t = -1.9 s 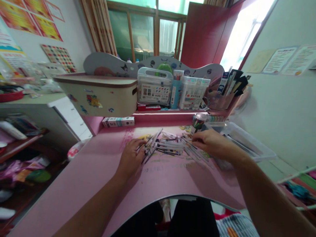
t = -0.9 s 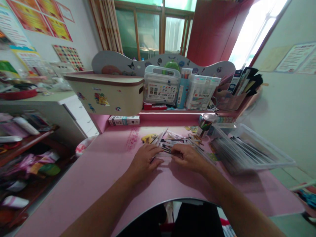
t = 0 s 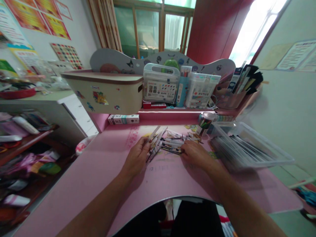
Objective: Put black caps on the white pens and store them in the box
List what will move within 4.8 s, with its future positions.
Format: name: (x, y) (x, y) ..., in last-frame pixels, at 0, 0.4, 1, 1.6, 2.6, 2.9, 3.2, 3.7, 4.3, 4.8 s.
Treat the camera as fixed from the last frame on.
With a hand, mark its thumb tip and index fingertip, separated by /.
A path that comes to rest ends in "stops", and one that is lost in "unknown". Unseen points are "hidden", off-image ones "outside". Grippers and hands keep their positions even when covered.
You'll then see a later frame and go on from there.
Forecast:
white pen: hidden hidden hidden hidden hidden hidden hidden hidden (168, 143) (155, 135)
left hand: (150, 142)/(153, 144) (151, 144)/(155, 142) (151, 144)/(155, 142) (151, 143)/(155, 142) (153, 147)/(156, 144) (153, 148)/(157, 145) (153, 148)/(157, 145) (152, 149)/(158, 145) (156, 150)/(160, 148) (153, 145)/(155, 145)
right hand: (184, 153)/(183, 155) (187, 149)/(183, 150) (189, 144)/(185, 145) (186, 156)/(185, 157) (195, 140)/(194, 141) (200, 139)/(199, 139) (200, 138)/(199, 140) (198, 139)/(199, 140) (182, 141)/(177, 142) (173, 154)/(174, 153)

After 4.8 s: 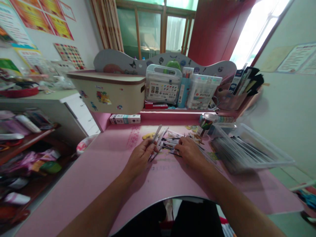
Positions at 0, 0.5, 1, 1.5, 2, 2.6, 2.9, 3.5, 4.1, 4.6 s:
white pen: (157, 135) (160, 137) (168, 150) (168, 148) (169, 149) (169, 149) stops
left hand: (155, 144)/(157, 145) (156, 147)/(158, 150) (161, 157)/(165, 161) (161, 156)/(166, 158) (160, 156)/(166, 156) (160, 157)/(166, 156) (159, 155)/(165, 155) (160, 155)/(165, 156) (162, 158)/(163, 165) (161, 157)/(163, 163)
right hand: (174, 154)/(175, 153) (176, 152)/(177, 153) (178, 152)/(177, 154) (180, 147)/(180, 144) (180, 146)/(181, 143) (179, 146)/(179, 144) (179, 146)/(178, 145) (179, 146)/(179, 148) (179, 143)/(185, 154) (179, 146)/(180, 149)

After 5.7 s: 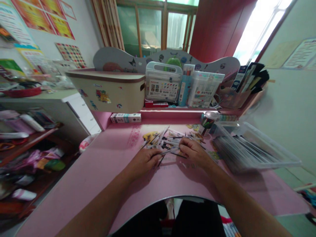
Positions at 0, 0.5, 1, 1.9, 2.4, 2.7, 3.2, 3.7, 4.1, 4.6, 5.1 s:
white pen: (170, 151) (170, 150) (170, 147) (169, 141) (169, 146) (168, 150) (165, 152) (163, 154) (162, 153) (162, 149) (226, 128)
left hand: (160, 157)/(165, 161) (159, 158)/(165, 159) (141, 141)/(145, 133) (154, 149)/(156, 149) (155, 148)/(159, 148) (157, 151)/(162, 150) (156, 146)/(157, 148) (159, 146)/(155, 151) (159, 146)/(155, 150) (154, 141)/(156, 142) (152, 140)/(153, 138)

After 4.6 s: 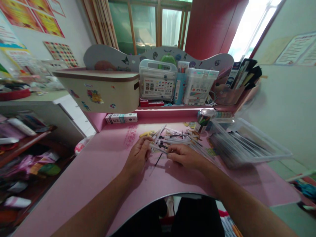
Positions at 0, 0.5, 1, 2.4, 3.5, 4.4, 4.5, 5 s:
white pen: (159, 148) (220, 125) hidden hidden hidden hidden hidden hidden
left hand: (150, 140)/(152, 141) (148, 140)/(149, 138) (150, 140)/(150, 138) (137, 136)/(138, 136) (145, 142)/(149, 142) (146, 143)/(149, 142) (150, 145)/(151, 143) (139, 134)/(141, 140)
right hand: (168, 157)/(169, 161) (226, 129)/(219, 124) (246, 131)/(239, 125) (173, 146)/(172, 148) (188, 136)/(181, 132) (182, 143)/(182, 144) (179, 141)/(179, 143) (159, 156)/(157, 158)

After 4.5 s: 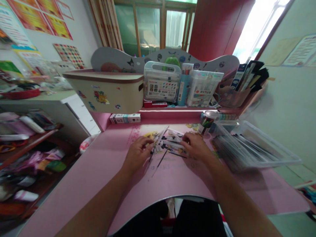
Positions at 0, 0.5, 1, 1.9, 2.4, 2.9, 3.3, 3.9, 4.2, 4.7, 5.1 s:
white pen: hidden (145, 144) (139, 140) (148, 143) (150, 143) (152, 143) (147, 139) (147, 139) (148, 140) (150, 142) (151, 142)
thin black pen refill: (159, 162) (159, 162) (158, 167) (177, 147) (177, 154) (175, 155) hidden hidden hidden hidden hidden
left hand: (153, 145)/(154, 143) (142, 134)/(145, 141) (144, 140)/(142, 138) (147, 141)/(149, 139) (147, 141)/(151, 140) (149, 140)/(152, 139) (142, 139)/(143, 138) (141, 138)/(142, 138) (142, 139)/(144, 138) (147, 141)/(149, 139) (149, 141)/(151, 139)
right hand: (182, 143)/(182, 145) (162, 157)/(159, 159) (160, 163)/(161, 165) (174, 147)/(173, 147) (176, 146)/(165, 142) (173, 149)/(163, 138) (169, 149)/(165, 138) (163, 151)/(163, 153) (164, 151)/(162, 151) (167, 146)/(166, 146) (165, 147)/(165, 145)

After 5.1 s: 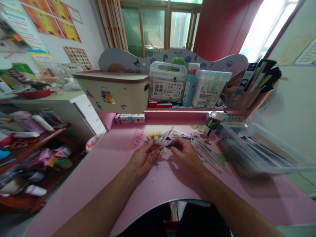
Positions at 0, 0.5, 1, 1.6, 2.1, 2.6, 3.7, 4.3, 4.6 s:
white pen: (156, 143) (156, 143) (157, 143) (157, 143) (158, 143) (158, 143) (158, 146) (176, 133) (173, 133)
left hand: (153, 141)/(155, 140) (154, 141)/(156, 140) (155, 142)/(157, 140) (155, 142)/(157, 140) (156, 142)/(157, 140) (156, 142)/(158, 140) (164, 147)/(165, 146) (151, 146)/(154, 146) (154, 148)/(156, 147)

